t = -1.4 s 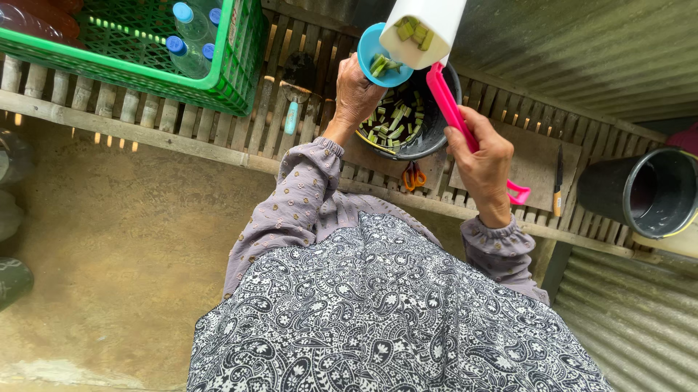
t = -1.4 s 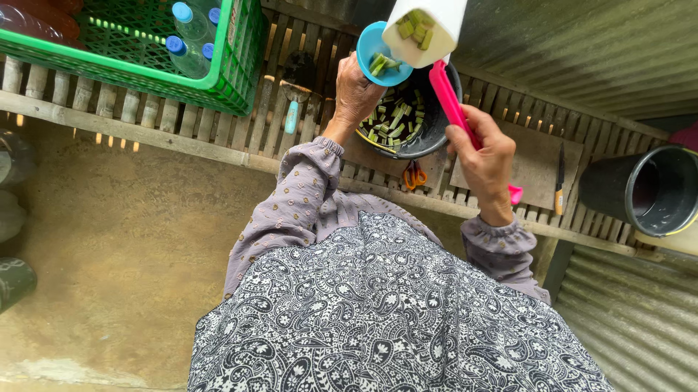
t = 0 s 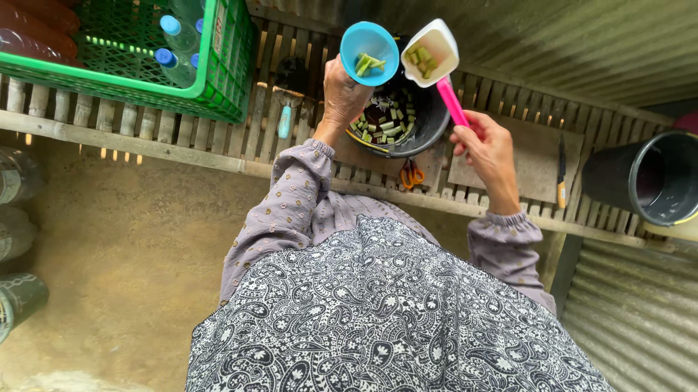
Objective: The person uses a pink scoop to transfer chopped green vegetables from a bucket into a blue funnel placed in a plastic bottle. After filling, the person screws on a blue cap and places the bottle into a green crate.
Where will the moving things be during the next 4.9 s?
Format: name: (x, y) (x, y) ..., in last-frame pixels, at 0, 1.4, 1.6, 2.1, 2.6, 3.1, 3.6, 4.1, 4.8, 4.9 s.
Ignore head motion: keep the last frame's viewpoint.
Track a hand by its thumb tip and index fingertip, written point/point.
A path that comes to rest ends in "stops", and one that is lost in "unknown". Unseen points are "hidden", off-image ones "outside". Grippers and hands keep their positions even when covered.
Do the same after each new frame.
white scoop with pink handle: (444, 85) (420, 79) stops
right hand: (458, 127)/(459, 113) (440, 131)/(448, 104) (439, 131)/(448, 104) (439, 130)/(448, 105) (439, 132)/(449, 107) (438, 132)/(449, 107) (441, 131)/(452, 107) (438, 128)/(450, 102) (443, 130)/(453, 107) (442, 130)/(453, 106)

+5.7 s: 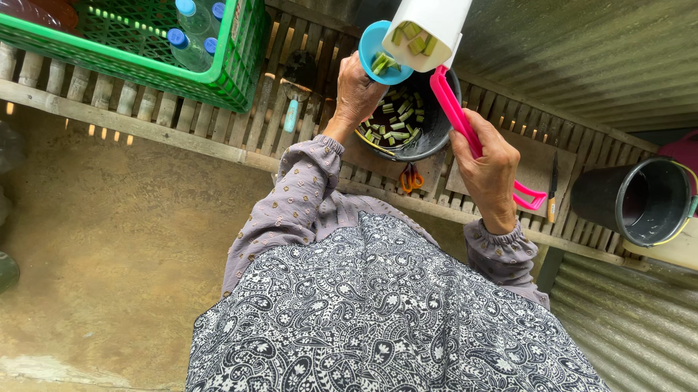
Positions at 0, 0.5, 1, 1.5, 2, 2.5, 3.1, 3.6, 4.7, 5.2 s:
white scoop with pink handle: (440, 81) (440, 82) (439, 83) (437, 82) (433, 83) (429, 84) (404, 124) (409, 116) (435, 84) (435, 87)
blue plastic funnel: (383, 54) (383, 56) (382, 55) (381, 55) (380, 55) (381, 56) (370, 62) (374, 59) (383, 59) (383, 59)
left hand: (397, 72)/(390, 68) (397, 73)/(389, 69) (397, 73)/(389, 69) (397, 72)/(388, 68) (397, 71)/(386, 67) (395, 73)/(387, 69) (383, 79)/(377, 71) (385, 78)/(377, 67) (396, 74)/(387, 67) (397, 75)/(390, 72)
right hand: (452, 131)/(464, 109) (453, 131)/(466, 110) (454, 133)/(467, 111) (453, 131)/(466, 110) (449, 132)/(461, 110) (444, 130)/(455, 110) (414, 135)/(416, 138) (424, 133)/(420, 130) (449, 136)/(460, 110) (448, 138)/(460, 113)

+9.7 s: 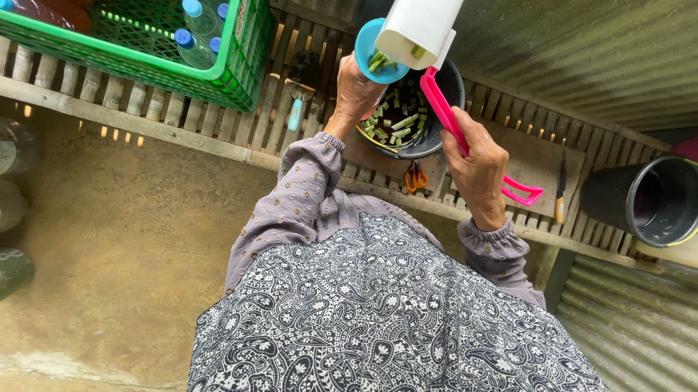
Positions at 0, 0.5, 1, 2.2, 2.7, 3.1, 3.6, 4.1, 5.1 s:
white scoop with pink handle: (429, 83) (439, 95) (397, 120) (438, 79) (433, 81) stops
blue plastic funnel: (378, 53) (373, 59) (368, 64) (382, 58) stops
left hand: (396, 71)/(385, 63) (384, 78)/(377, 71) (383, 82)/(370, 68) (397, 73)/(391, 69) stops
right hand: (445, 132)/(456, 107) (446, 126)/(449, 115) (405, 130)/(405, 131) (451, 132)/(462, 104) (447, 133)/(460, 104) (449, 135)/(460, 106) stops

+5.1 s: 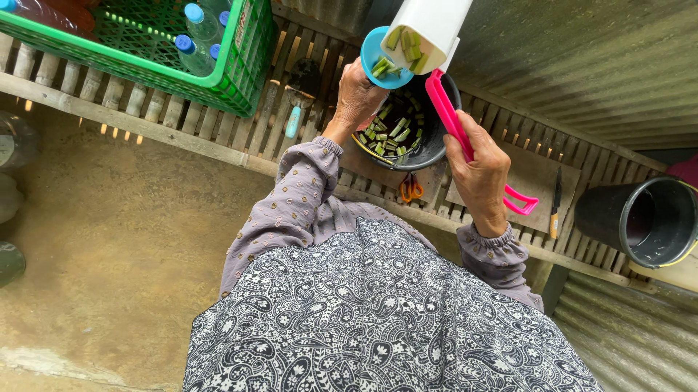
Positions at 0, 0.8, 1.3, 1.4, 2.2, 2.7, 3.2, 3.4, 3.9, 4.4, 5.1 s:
white scoop with pink handle: (434, 85) (436, 85) (437, 95) (437, 98) (432, 102) (437, 102) (430, 104) (433, 105) (426, 105) (393, 113) (468, 111)
blue plastic funnel: (384, 60) (386, 58) (396, 70) (396, 69) (392, 68) (394, 69) (395, 70) (393, 69) (388, 65) (375, 60) (402, 65)
left hand: (395, 78)/(392, 71) (398, 76)/(392, 68) (404, 88)/(397, 80) (403, 87)/(397, 80) (399, 86)/(394, 78) (402, 86)/(395, 79) (404, 89)/(397, 79) (403, 88)/(396, 79) (396, 88)/(390, 76) (386, 82)/(376, 69) (408, 84)/(403, 74)
right hand: (447, 136)/(460, 110) (444, 138)/(459, 113) (441, 147)/(457, 125) (442, 149)/(457, 128) (435, 152)/(451, 132) (436, 153)/(453, 134) (434, 153)/(449, 133) (435, 153)/(451, 132) (431, 133)/(434, 124) (395, 124)/(396, 123) (465, 162)/(472, 143)

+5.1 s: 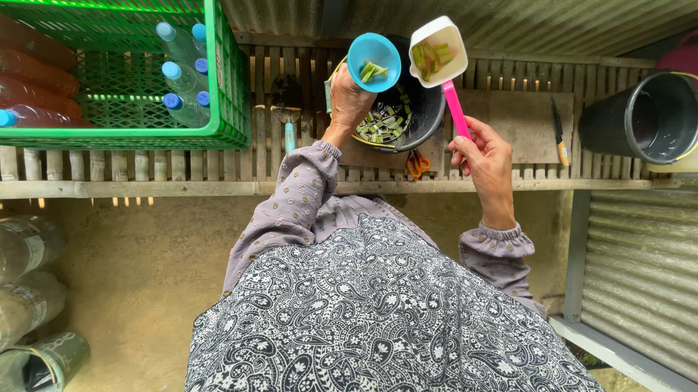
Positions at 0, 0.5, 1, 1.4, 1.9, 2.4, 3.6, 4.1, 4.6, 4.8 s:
white scoop with pink handle: (448, 88) (434, 86) (434, 88) (431, 89) (432, 89) (431, 90) (433, 89) (429, 90) stops
right hand: (459, 138)/(461, 118) (444, 138)/(453, 110) (442, 139)/(452, 112) stops

